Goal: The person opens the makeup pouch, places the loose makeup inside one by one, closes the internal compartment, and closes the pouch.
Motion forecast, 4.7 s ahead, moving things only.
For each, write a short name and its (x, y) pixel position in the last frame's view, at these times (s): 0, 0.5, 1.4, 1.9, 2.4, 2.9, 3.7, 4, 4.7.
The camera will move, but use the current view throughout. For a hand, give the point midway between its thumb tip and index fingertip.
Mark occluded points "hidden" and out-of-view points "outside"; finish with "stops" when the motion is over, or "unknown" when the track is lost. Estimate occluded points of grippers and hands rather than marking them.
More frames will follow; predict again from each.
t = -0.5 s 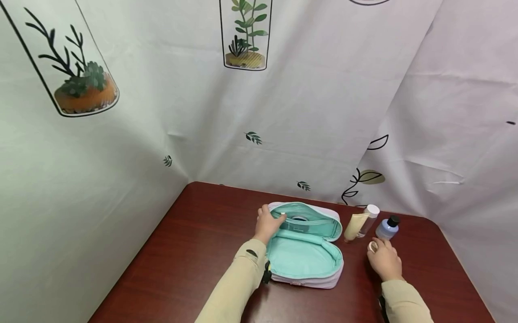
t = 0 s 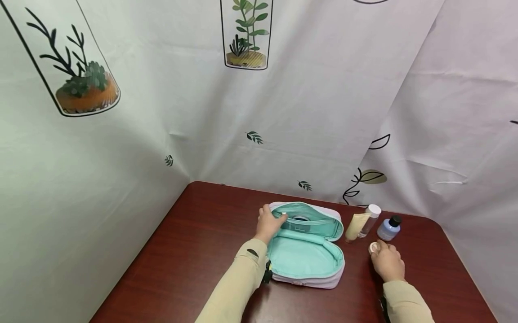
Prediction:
small round cream compact: (376, 249) (374, 250) (333, 228) (311, 217) (310, 218) hidden hidden hidden (318, 230)
right hand: (377, 250) (372, 252) (328, 230) (308, 220) (306, 220) (311, 224) (315, 229) (317, 230) (327, 220)

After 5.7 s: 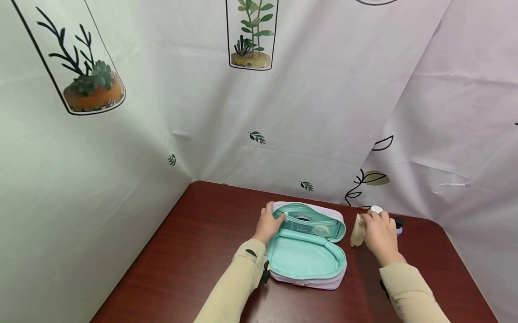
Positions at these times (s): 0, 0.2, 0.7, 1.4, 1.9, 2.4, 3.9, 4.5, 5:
pale yellow cosmetic tube: (358, 231) (357, 231) (348, 227) (317, 231) (302, 231) (298, 237) (296, 242) stops
clear bottle with white cap: (375, 212) (375, 212) (375, 212) (375, 212) (375, 212) (375, 212) (363, 222) (366, 225) (370, 225)
right hand: (362, 221) (363, 220) (352, 215) (329, 227) (314, 231) (317, 238) (361, 209) (371, 218) (370, 217)

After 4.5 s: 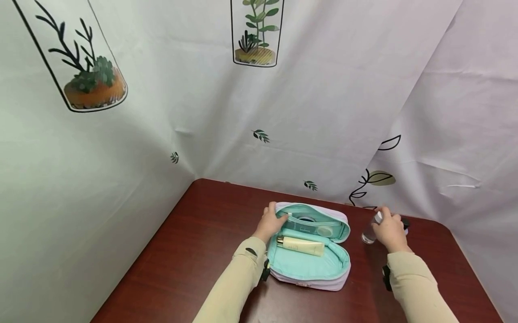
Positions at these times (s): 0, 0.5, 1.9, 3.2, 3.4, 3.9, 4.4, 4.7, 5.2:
clear bottle with white cap: (373, 228) (377, 228) (314, 231) (296, 255) stops
blue bottle with black cap: (405, 228) (405, 228) (405, 228) (405, 228) (405, 228) (405, 228) (405, 228) (394, 234) (393, 240)
left hand: (279, 211) (279, 211) (274, 206) stops
right hand: (376, 219) (376, 218) (322, 231) (306, 257) (306, 259) (310, 254) (387, 219) (395, 228) (398, 234)

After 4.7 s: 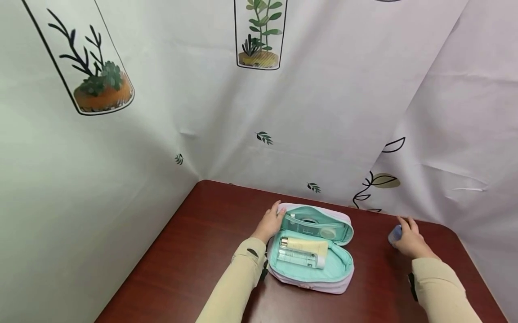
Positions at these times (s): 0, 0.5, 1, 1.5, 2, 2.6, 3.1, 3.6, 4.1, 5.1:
blue bottle with black cap: (397, 236) (396, 242) (393, 246) (372, 243) (332, 245) (294, 264) (299, 270) (320, 273) stops
right hand: (399, 231) (403, 237) (394, 241) (374, 238) (339, 244) (304, 270) (310, 276) (324, 251) (347, 222) (345, 225)

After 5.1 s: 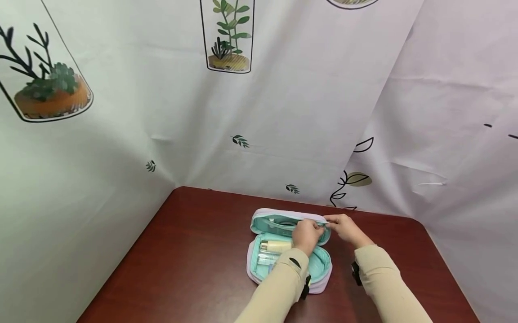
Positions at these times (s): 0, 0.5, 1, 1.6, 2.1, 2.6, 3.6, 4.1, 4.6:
left hand: (321, 235) (317, 235) (315, 235) (310, 234) (306, 235) (294, 233) (272, 229) (263, 230) (261, 229)

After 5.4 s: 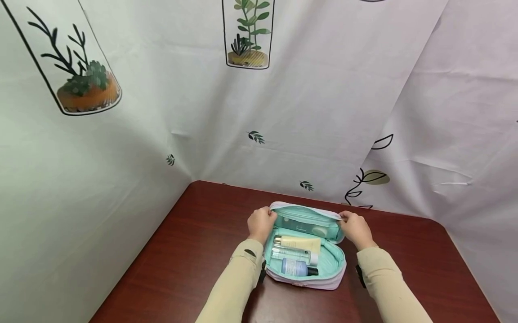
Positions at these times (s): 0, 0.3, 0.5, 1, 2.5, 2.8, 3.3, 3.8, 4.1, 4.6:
left hand: (266, 219) (265, 217) (264, 216) (264, 222) (269, 224) (269, 230) (294, 234) (294, 239) stops
right hand: (339, 222) (338, 222) (339, 222) (338, 239) (344, 238) (344, 243) (342, 244) (343, 234) (335, 232) (338, 233)

